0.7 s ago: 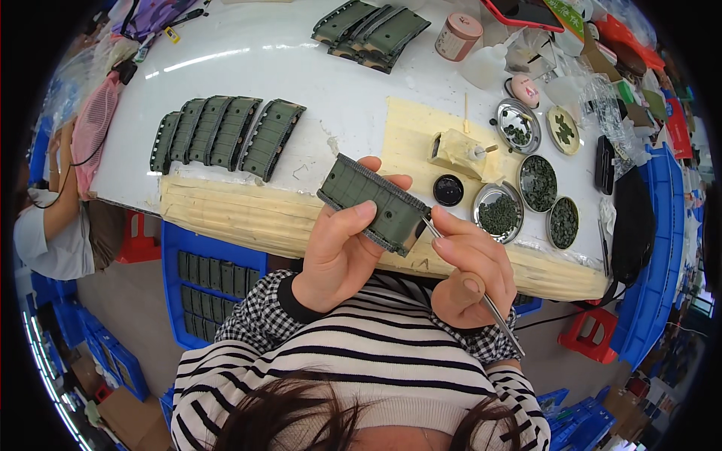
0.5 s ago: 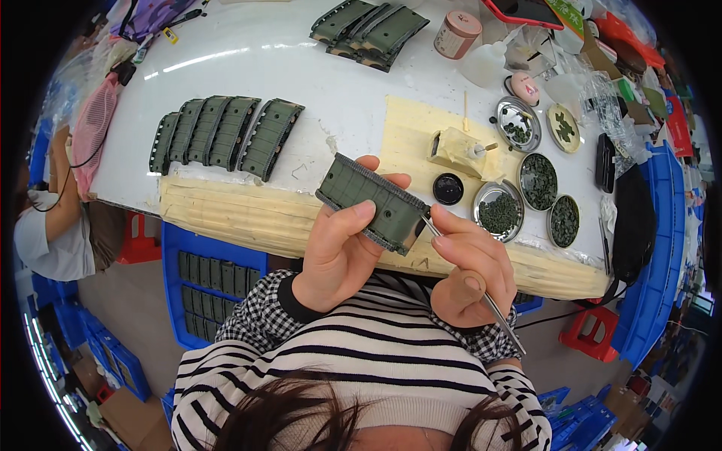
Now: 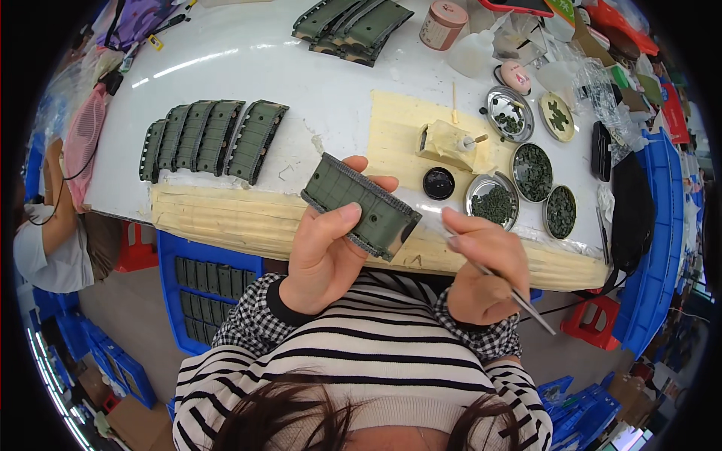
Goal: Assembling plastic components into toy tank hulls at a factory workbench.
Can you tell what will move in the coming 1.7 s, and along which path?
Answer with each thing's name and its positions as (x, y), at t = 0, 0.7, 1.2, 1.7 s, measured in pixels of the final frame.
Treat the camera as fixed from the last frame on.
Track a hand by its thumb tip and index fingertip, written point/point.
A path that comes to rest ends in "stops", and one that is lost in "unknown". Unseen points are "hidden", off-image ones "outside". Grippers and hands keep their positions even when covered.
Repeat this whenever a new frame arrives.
green camouflage toy tank hull: (361, 207) (358, 199) (393, 208) (390, 208)
metal tweezers: (501, 284) (528, 220) (534, 257) (491, 265)
left hand: (349, 209)/(357, 159) (365, 201)/(364, 160) (402, 206)/(415, 201) (393, 202)/(409, 210)
right hand: (493, 278)/(464, 233) (501, 201)/(494, 199) (487, 228)/(482, 211) (444, 252)/(434, 218)

